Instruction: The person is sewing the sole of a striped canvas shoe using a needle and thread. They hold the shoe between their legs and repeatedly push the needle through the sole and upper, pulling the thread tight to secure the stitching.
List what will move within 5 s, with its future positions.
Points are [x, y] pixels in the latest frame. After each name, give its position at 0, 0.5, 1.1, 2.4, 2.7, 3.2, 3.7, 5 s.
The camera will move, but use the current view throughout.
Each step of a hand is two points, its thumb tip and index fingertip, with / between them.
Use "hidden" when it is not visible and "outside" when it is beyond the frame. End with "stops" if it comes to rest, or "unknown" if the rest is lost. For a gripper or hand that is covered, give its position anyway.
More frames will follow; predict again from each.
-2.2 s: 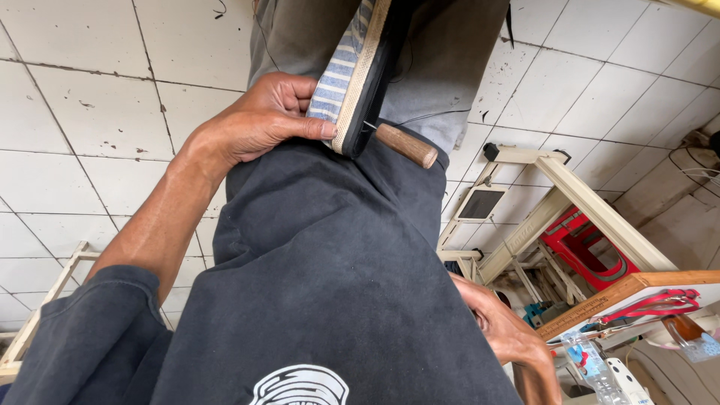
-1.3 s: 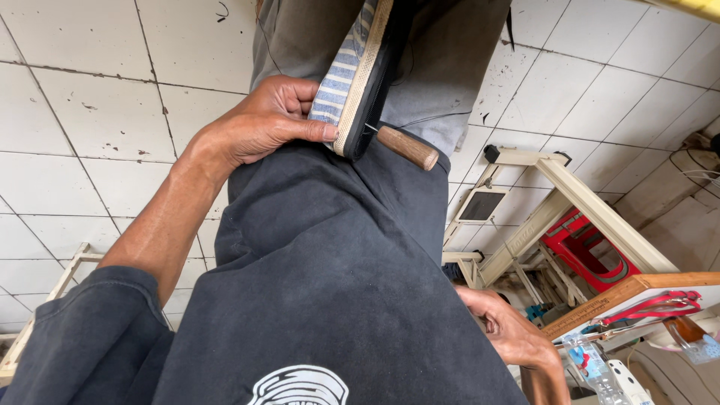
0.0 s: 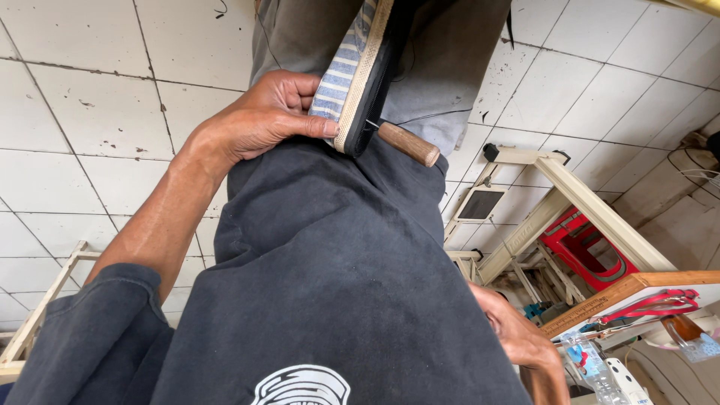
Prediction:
striped canvas shoe: [364, 68] [362, 66] [361, 66] [364, 64] [363, 66] [365, 64] [364, 64] [336, 112]
left hand: [338, 139]/[356, 111] [337, 139]/[355, 112] [336, 141]/[354, 113] [337, 139]/[357, 109] [336, 137]/[354, 109] [337, 137]/[355, 106] [335, 137]/[354, 104] [329, 184]/[339, 139]
right hand: [455, 349]/[429, 299] [457, 335]/[430, 309] [454, 331]/[427, 305] [433, 324]/[414, 320] [433, 342]/[410, 326] [442, 343]/[420, 329] [447, 328]/[437, 321] unknown

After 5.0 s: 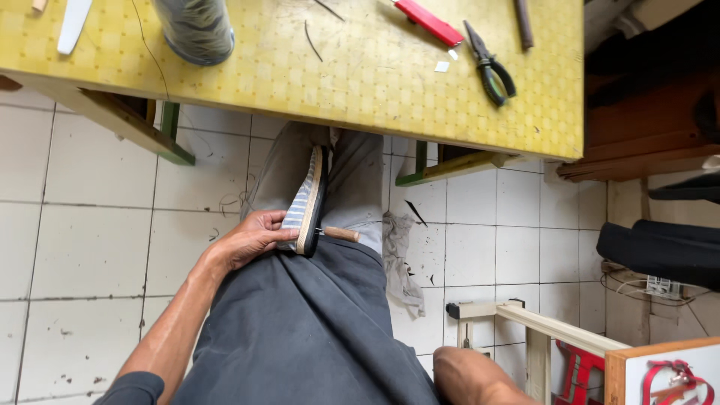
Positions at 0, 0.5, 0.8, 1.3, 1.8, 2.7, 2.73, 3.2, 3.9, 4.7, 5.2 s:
striped canvas shoe: [309, 202] [318, 200] [324, 184] [335, 181] [338, 180] [338, 184] [338, 184] [339, 182] [338, 181] [340, 188] [337, 188]
wooden-handled sewing awl: [339, 233] [339, 233] [352, 217] [358, 223] [361, 228] [362, 231] [362, 230] [363, 230] [357, 226] [357, 237] [353, 233]
left hand: [307, 241]/[311, 224] [317, 230]/[319, 219] [329, 215]/[327, 208] [317, 225]/[312, 220] [300, 208]/[302, 195] [298, 201]/[297, 203] [302, 197]/[302, 200] [317, 194]/[317, 198] [331, 213]/[338, 215] [316, 229]/[323, 233] [315, 227]/[316, 232]

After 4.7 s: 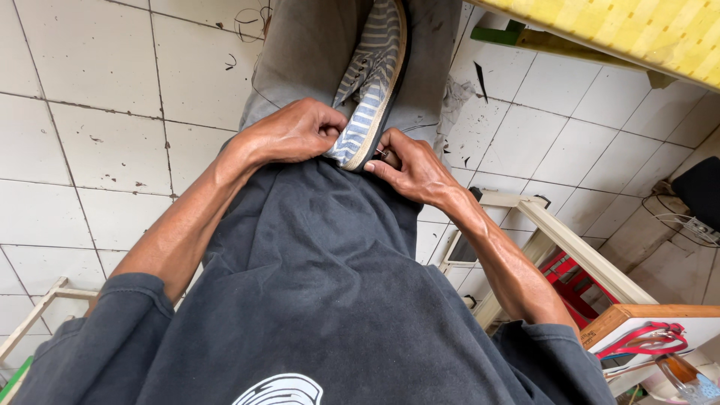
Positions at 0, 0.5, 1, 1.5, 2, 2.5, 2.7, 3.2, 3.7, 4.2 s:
striped canvas shoe: [375, 88] [369, 89] [377, 90] [374, 88] [366, 83] [361, 78] [339, 82] [324, 101] stops
wooden-handled sewing awl: [388, 158] [383, 153] [390, 164] [394, 164] [395, 161] [383, 157] [360, 158] [342, 165] [380, 171] [357, 171]
thin dark thread: hidden hidden hidden hidden hidden hidden hidden [312, 157] [331, 158] [323, 162]
left hand: [333, 147]/[342, 153] [331, 147]/[332, 153] [339, 150]/[346, 162] [335, 147]/[337, 157] [316, 83]/[312, 102] [351, 123]/[324, 136] [324, 124]/[296, 144] [284, 129]/[266, 157] [293, 135]/[271, 155] [298, 137]/[275, 153]
right hand: [369, 174]/[377, 159] [370, 170]/[378, 161] [372, 177]/[380, 162] [368, 173]/[375, 151] [370, 171]/[378, 152] [360, 167]/[378, 119] [338, 172]/[358, 113] [337, 170]/[322, 157] [374, 185]/[374, 164] [354, 185]/[353, 175]

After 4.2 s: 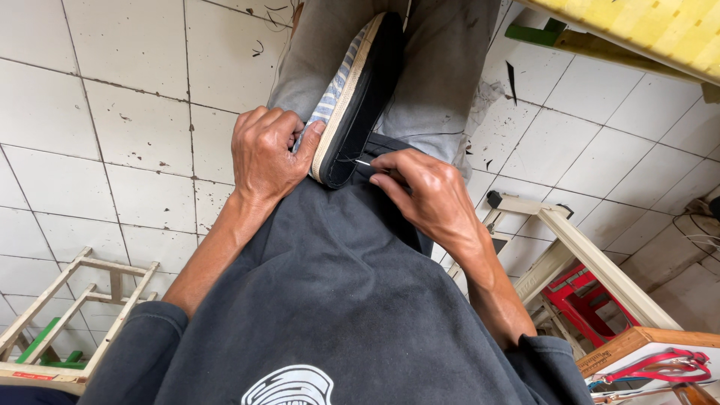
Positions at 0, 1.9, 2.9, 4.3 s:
striped canvas shoe: [356, 99] [352, 97] [359, 97] [338, 80]
wooden-handled sewing awl: [380, 170] hidden [384, 128] [348, 111]
thin dark thread: [347, 159] [344, 152] [345, 144] [312, 114]
left hand: [323, 131]/[299, 146] [314, 116]/[290, 142] [319, 114]/[298, 135] [262, 112]/[247, 135]
right hand: [376, 184]/[376, 174] [710, 265]/[712, 264] [373, 133]/[369, 158] [321, 111]/[323, 109]

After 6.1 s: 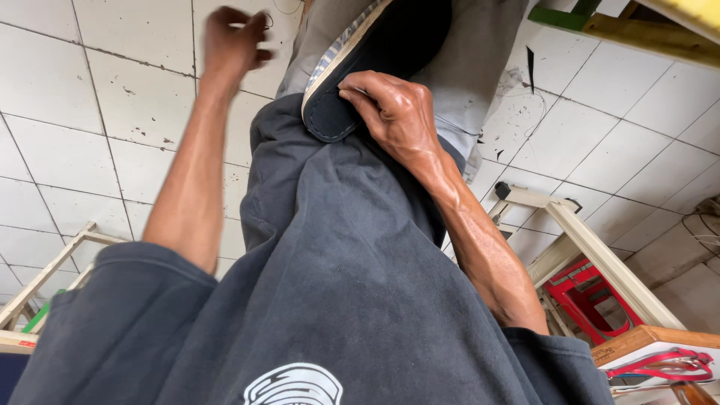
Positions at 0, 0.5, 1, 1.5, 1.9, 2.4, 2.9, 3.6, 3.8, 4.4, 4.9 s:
striped canvas shoe: [374, 58] [379, 83] [364, 68] [349, 54] [348, 56] [347, 58] [351, 59] [346, 68] [349, 57] [447, 61] [448, 62]
wooden-handled sewing awl: [368, 97] [413, 120] [456, 142] [399, 123] [363, 120] [360, 118] [382, 124] [364, 115] [376, 116] [462, 140] [466, 142]
thin dark thread: [332, 92] [365, 119] [398, 131] [450, 110] [450, 110] [450, 110] [450, 110] hidden hidden hidden [413, 104]
left hand: [264, 15]/[255, 23] [350, 98]/[352, 81] [343, 145]/[353, 108] [333, 126]/[334, 94] [334, 124]/[334, 94] [335, 124]/[335, 94] [341, 124]/[344, 100] [345, 118]/[338, 100] [346, 117]/[339, 100] [401, 123]/[405, 66] [390, 89]/[382, 99]
right hand: [343, 96]/[343, 93] [374, 123]/[377, 119] [431, 141]/[444, 125] [394, 156]/[398, 114] [367, 147]/[358, 117] [367, 142]/[357, 117] [378, 134]/[374, 117] [365, 127]/[366, 121] [358, 121]/[360, 113] [449, 144]/[452, 140] [454, 145]/[455, 142]

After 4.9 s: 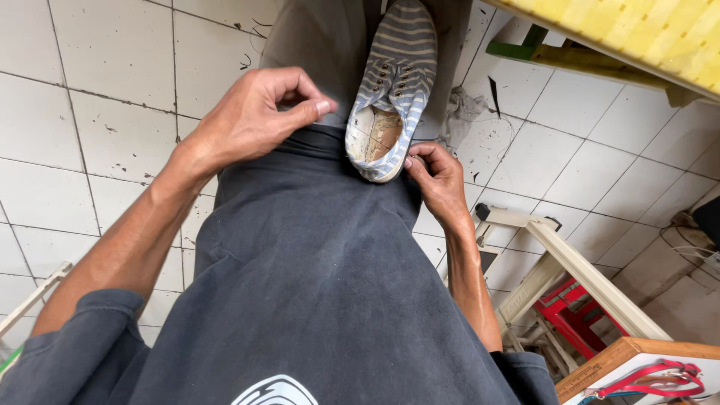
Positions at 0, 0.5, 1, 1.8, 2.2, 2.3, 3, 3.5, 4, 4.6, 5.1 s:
striped canvas shoe: [395, 90] [395, 89] [385, 87] [356, 81] [361, 85] [358, 85] [381, 90] [351, 86] [349, 83] [305, 95] [308, 102]
wooden-handled sewing awl: [419, 161] [418, 158] [409, 162] [377, 148] [379, 151] [375, 150] [395, 170] [376, 156] [366, 155] [321, 143] [373, 169]
thin dark thread: [358, 126] [369, 121] hidden hidden hidden hidden hidden hidden hidden [304, 152] [327, 163]
left hand: [329, 111]/[324, 121] [345, 94]/[341, 105] [367, 134]/[377, 136] [315, 138]/[337, 141] [324, 145]/[339, 152] [322, 144]/[338, 151] [336, 146]/[348, 156] [282, 57]/[280, 89] [338, 109]/[307, 133] [268, 124]/[240, 147] [279, 127]/[249, 147]
right hand: [408, 164]/[409, 162] [407, 161]/[408, 158] [393, 170]/[397, 152] [354, 165]/[365, 151] [358, 170]/[369, 159] [356, 169]/[365, 159] [365, 175]/[379, 150] [349, 163]/[364, 146] [347, 155]/[351, 119] [320, 152]/[306, 126] [356, 181]/[356, 167]

